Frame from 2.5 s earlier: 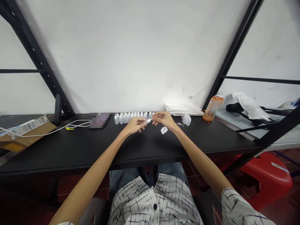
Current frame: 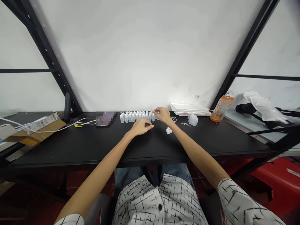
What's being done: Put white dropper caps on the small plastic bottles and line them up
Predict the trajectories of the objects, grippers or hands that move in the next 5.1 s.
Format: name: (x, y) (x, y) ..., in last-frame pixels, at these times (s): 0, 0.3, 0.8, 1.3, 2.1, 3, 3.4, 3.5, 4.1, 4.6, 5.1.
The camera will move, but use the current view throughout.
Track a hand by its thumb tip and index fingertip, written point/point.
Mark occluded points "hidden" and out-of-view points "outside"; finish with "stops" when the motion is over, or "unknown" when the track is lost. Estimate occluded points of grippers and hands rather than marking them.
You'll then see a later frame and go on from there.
small translucent plastic bottle: hidden hidden hidden hidden (191, 116) (182, 109) (150, 118) (150, 120) (147, 122) stops
left hand: (153, 126)/(152, 128) (153, 126)/(152, 128) (153, 126)/(152, 127) (152, 126)/(152, 127) (153, 126)/(152, 128) (153, 125)/(153, 126) (154, 120)/(153, 121) (154, 121)/(152, 123) (151, 121)/(149, 126) stops
right hand: (155, 112)/(153, 113) (155, 111)/(154, 112) (157, 111)/(154, 110) (185, 104)/(184, 104) (191, 114)/(190, 112) (179, 107)/(178, 107) (152, 116)/(152, 117) (151, 117)/(151, 117) (174, 116)/(172, 117) (175, 120)/(172, 120) (175, 118)/(172, 118)

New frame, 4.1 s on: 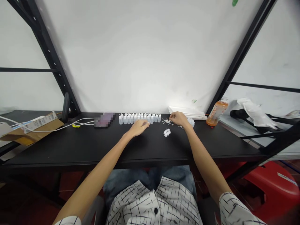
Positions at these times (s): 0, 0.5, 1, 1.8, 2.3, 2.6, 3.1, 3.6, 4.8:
thin white plastic loop: hidden hidden (169, 122) (169, 122) (169, 121) (169, 120) (162, 120) (153, 122) (154, 123)
right hand: (171, 119)/(170, 119) (173, 123)/(170, 123) (173, 121)/(170, 121) (171, 121)/(169, 121) (172, 120)/(170, 119) (172, 120)/(169, 119) (161, 119)/(163, 119) (152, 123)/(155, 122) (152, 125)/(152, 124)

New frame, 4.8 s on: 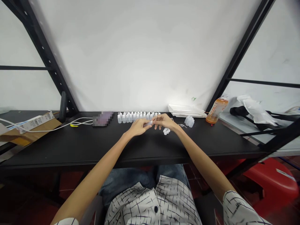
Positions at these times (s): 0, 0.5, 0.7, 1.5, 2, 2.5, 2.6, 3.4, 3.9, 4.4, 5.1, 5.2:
left hand: (152, 125)/(150, 127) (153, 124)/(151, 127) (153, 122)/(152, 127) (151, 125)/(152, 125) (151, 121)/(151, 123) (151, 123)/(152, 122) stops

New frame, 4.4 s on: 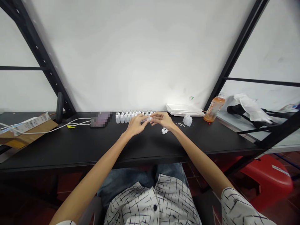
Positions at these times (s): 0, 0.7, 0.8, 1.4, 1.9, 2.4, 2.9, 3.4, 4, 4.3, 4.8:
small translucent plastic bottle: (148, 119) (147, 121) (147, 120) (147, 119) (143, 118) (143, 119) (142, 120) (143, 120) (142, 119) stops
white dropper cap: hidden hidden hidden hidden hidden hidden hidden (166, 126) (162, 123) (149, 119) (145, 120)
left hand: (148, 120)/(150, 117) (149, 121)/(151, 119) (149, 121)/(151, 119) (150, 120)/(151, 119) (146, 118)/(145, 119) (148, 119)/(142, 123) (144, 114)/(144, 124) (146, 115)/(144, 123) (147, 116)/(142, 123) (147, 116)/(143, 122) (145, 116)/(141, 122)
right hand: (151, 120)/(150, 117) (150, 121)/(151, 120) (150, 121)/(151, 120) (150, 118)/(150, 118) (156, 111)/(156, 111) (171, 114)/(169, 114) (164, 126)/(165, 126) (167, 125)/(166, 126) (163, 122)/(162, 123) (149, 119)/(149, 119) (145, 120)/(145, 120)

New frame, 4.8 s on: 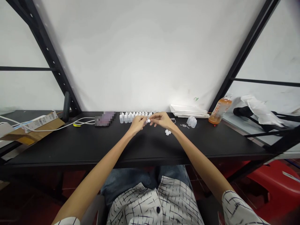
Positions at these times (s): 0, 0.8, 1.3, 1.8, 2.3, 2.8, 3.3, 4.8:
white dropper cap: (149, 121) (143, 122) stops
left hand: (148, 117)/(145, 123) (142, 117)/(140, 125) (141, 118)/(139, 125) (143, 117)/(140, 125) stops
right hand: (148, 121)/(149, 120) (142, 122)/(143, 123) (142, 126)/(143, 122) (142, 119)/(147, 126) (143, 124)/(143, 121) (143, 122)/(144, 122) (144, 122)/(144, 123) (143, 125)/(145, 126)

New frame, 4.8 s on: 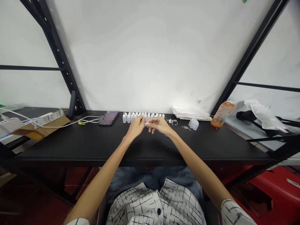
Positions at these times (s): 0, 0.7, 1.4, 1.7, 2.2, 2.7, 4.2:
right hand: (145, 125)/(147, 126) (145, 121)/(149, 129) (145, 121)/(148, 128) (147, 118)/(150, 128) (145, 120)/(150, 128) (146, 121)/(151, 128) (149, 116)/(150, 122)

